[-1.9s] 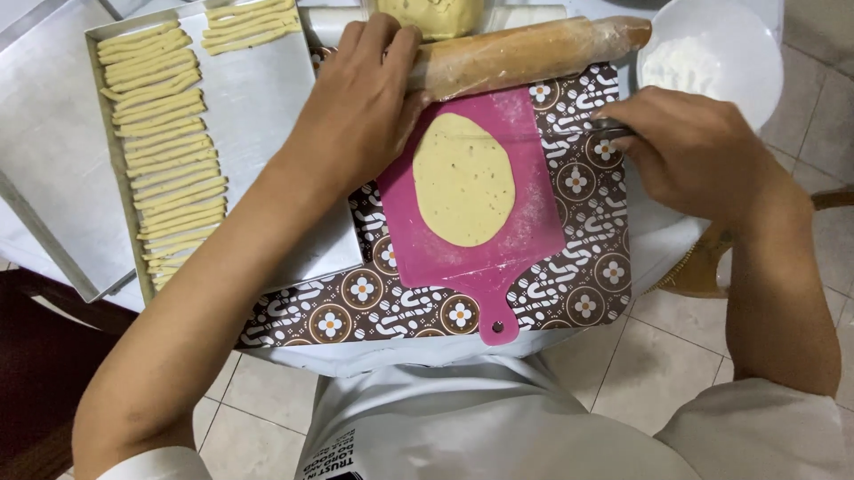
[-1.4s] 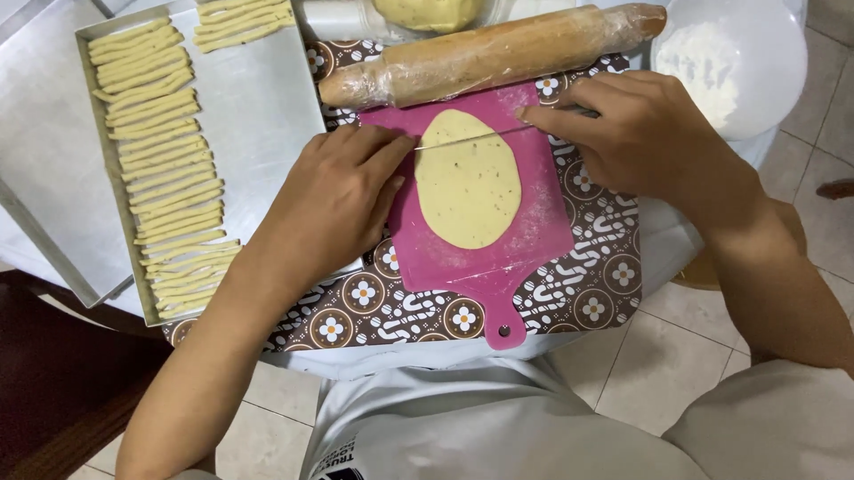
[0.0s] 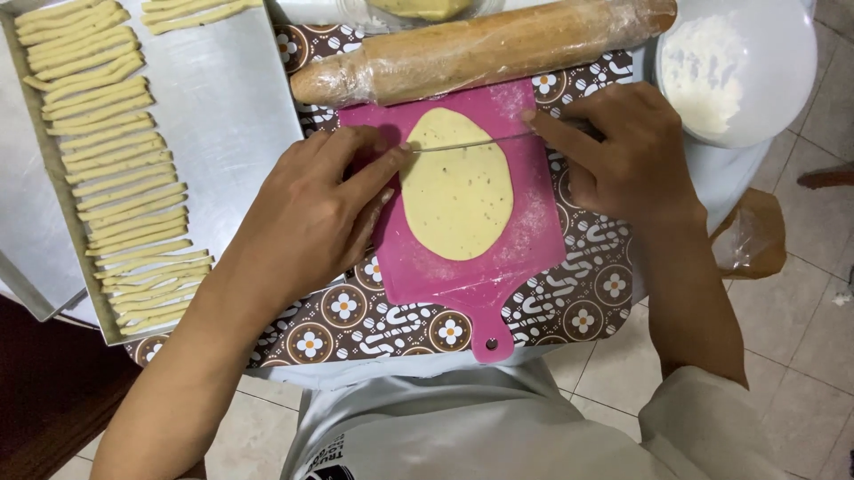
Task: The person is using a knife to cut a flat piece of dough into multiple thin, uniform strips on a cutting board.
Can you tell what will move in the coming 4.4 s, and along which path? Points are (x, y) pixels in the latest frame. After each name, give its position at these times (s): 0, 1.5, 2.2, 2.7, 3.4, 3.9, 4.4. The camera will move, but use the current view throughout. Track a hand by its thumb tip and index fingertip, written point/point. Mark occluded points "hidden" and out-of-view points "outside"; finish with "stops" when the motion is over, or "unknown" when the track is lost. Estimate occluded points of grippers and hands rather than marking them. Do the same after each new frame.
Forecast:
black-handled kitchen knife: (514, 137) (513, 137) (511, 140) (509, 141) (515, 138) (559, 133) (582, 171)
left hand: (392, 186)/(410, 147) (389, 187)/(404, 156) (392, 187)/(407, 155) (374, 188)/(402, 155) (378, 201)/(403, 154) (378, 192)/(405, 138) (390, 198)/(404, 135)
right hand: (578, 130)/(531, 118) (584, 129)/(527, 121) (586, 136)/(528, 124) (586, 137)/(521, 121) (603, 136)/(537, 123) (669, 128)/(603, 112) (599, 156)/(628, 198)

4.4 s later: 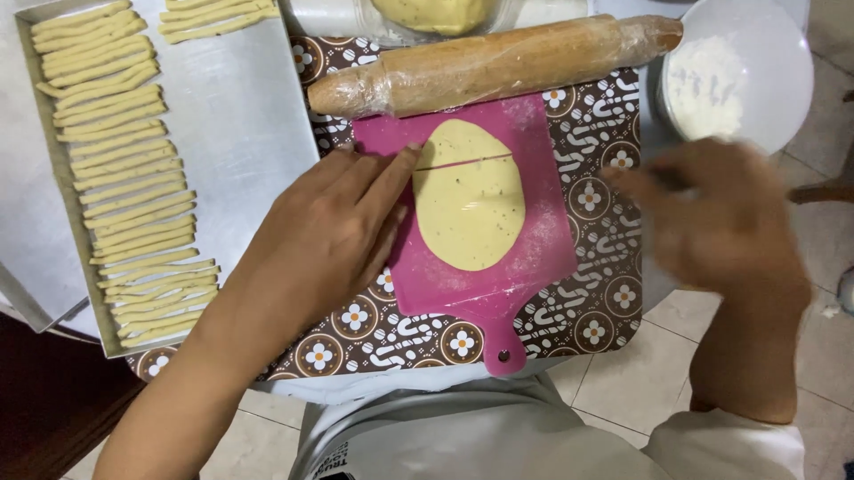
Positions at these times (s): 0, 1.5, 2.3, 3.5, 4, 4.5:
black-handled kitchen knife: (587, 184) (555, 225) (565, 174) (608, 172) (608, 169) (601, 203)
rounded dough end piece: (462, 143) (462, 143) (462, 143) (505, 148) (525, 40) hidden
left hand: (404, 208)/(420, 146) (428, 289)/(431, 242) (465, 253)/(501, 230) (517, 150)/(490, 136) (520, 71)/(496, 69) unknown
right hand: (604, 169)/(633, 210) (634, 182)/(594, 212) (597, 193)/(591, 158) (629, 205)/(638, 177) (628, 206)/(636, 179) (614, 255)/(623, 211)

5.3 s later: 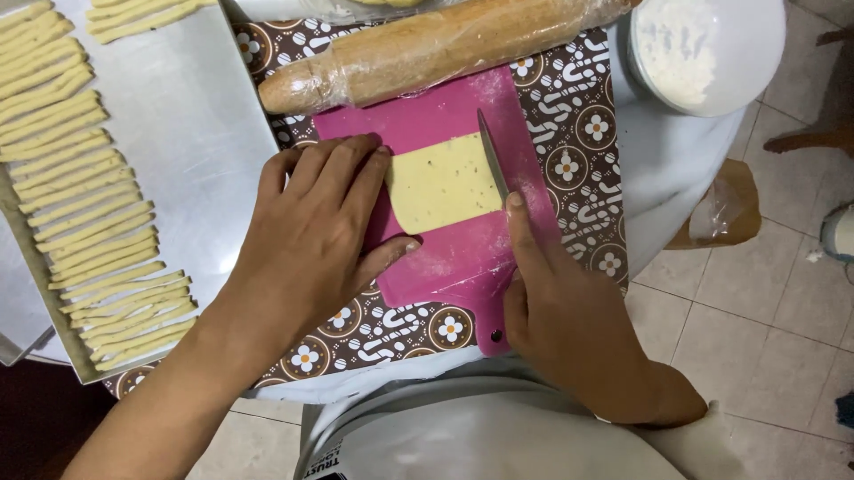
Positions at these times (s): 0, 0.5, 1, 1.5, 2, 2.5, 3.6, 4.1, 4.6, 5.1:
black-handled kitchen knife: (502, 187) (499, 184) (501, 197) (514, 219) (487, 172) (403, 207) (396, 206) (404, 233) (482, 219) (515, 145)
thin dough trimming: hidden hidden hidden (499, 165) (488, 142) stops
left hand: (417, 240)/(384, 153) (418, 241)/(385, 150) (421, 239)/(385, 141) (421, 241)/(388, 141) (413, 243)/(384, 142) (406, 244)/(377, 143) (389, 264)/(348, 110) (399, 262)/(346, 108) (394, 251)/(366, 151) (365, 207)/(370, 197)
right hand: (519, 282)/(512, 199) (512, 279)/(505, 195) (516, 293)/(509, 216) (531, 312)/(523, 239) (507, 274)/(496, 190) (436, 306)/(421, 224) (434, 303)/(414, 223) (443, 327)/(422, 251) (522, 276)/(510, 206) (574, 174)/(546, 136)

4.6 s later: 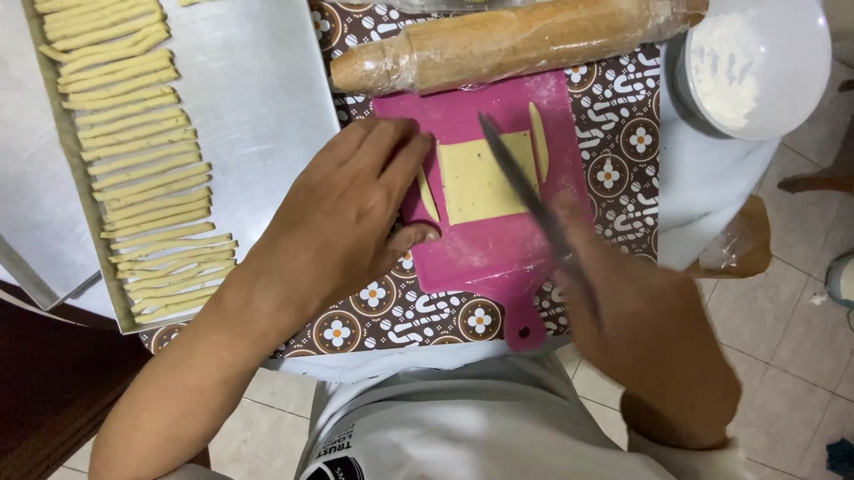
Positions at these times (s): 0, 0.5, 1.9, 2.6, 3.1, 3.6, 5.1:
black-handled kitchen knife: (539, 211) (575, 145) (524, 87) stops
flat sheet of yellow dough: (487, 177) (487, 177) (487, 177) (487, 177) (487, 177) (487, 177) (502, 186)
thin dough trimming: (539, 141) (539, 141) (545, 145) (562, 158) (570, 118) hidden hidden
left hand: (438, 237)/(427, 137) (417, 190)/(423, 182) (470, 214)/(444, 131) (466, 204)/(439, 144) (468, 201)/(447, 137) (467, 205)/(449, 146) (500, 217)/(508, 193)
right hand: (561, 274)/(558, 205) (618, 182)/(596, 142) (565, 151)/(548, 136) (562, 159)/(560, 148) (574, 120)/(587, 98) outside/(585, 11) (520, 165)/(521, 153)

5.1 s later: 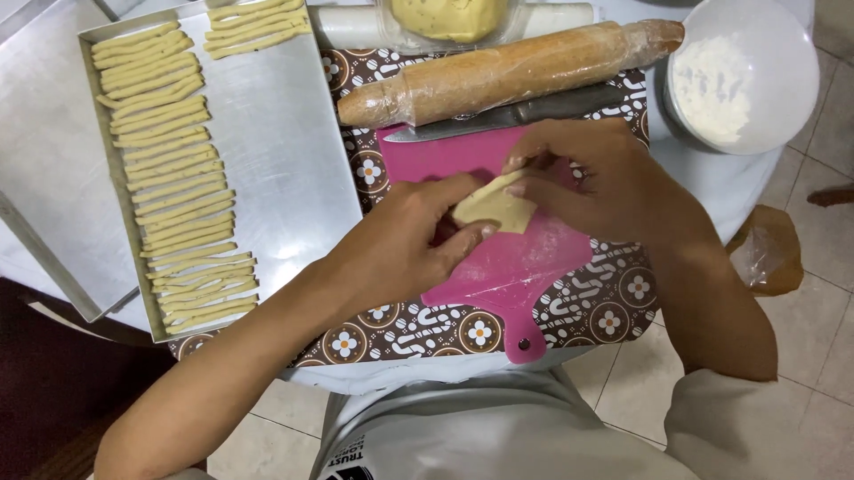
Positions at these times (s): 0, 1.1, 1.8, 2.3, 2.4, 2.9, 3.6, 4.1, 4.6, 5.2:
black-handled kitchen knife: (507, 116) (507, 116) (507, 116) (507, 116) (507, 116) (507, 116) (507, 116) (507, 116) (506, 118) (523, 131)
left hand: (492, 232)/(500, 209) (490, 256)/(455, 131) (493, 257)/(451, 132) (483, 230)/(448, 115) (477, 220)/(448, 109) (467, 210)/(453, 112) (485, 226)/(458, 141) (493, 251)/(461, 135) (497, 246)/(473, 133) (494, 234)/(467, 133)
right hand: (510, 184)/(511, 173) (521, 161)/(493, 138) (511, 161)/(482, 151) (501, 161)/(483, 149) (496, 168)/(490, 155) (497, 177)/(499, 173) (525, 158)/(486, 151) (542, 138)/(520, 130) (541, 126)/(542, 110) (569, 131)/(538, 117)

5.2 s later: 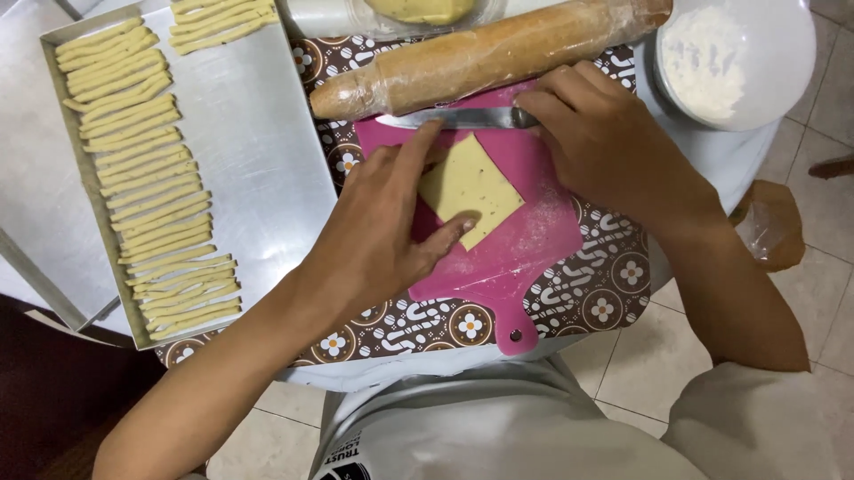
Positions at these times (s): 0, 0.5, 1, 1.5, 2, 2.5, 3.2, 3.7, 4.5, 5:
black-handled kitchen knife: (500, 117) (488, 125) (491, 127) (491, 128) (493, 127) (506, 131) (548, 166) (561, 166) (537, 195) (531, 193)
left hand: (476, 226)/(443, 122) (417, 188)/(408, 138) (413, 192)/(420, 189) (416, 193)/(432, 172) (404, 194)/(413, 195) (433, 187)/(421, 153) (454, 181)/(463, 129) (463, 189)/(475, 134) (491, 209)/(488, 153) (496, 215)/(487, 150)
right hand: (551, 115)/(518, 102) (512, 105)/(504, 107) (515, 91)/(510, 107) (515, 93)/(513, 107) (515, 91)/(513, 101) (555, 110)/(529, 96) (622, 204)/(565, 159) (605, 222)/(586, 165) (586, 256)/(549, 206) (583, 265)/(543, 207)

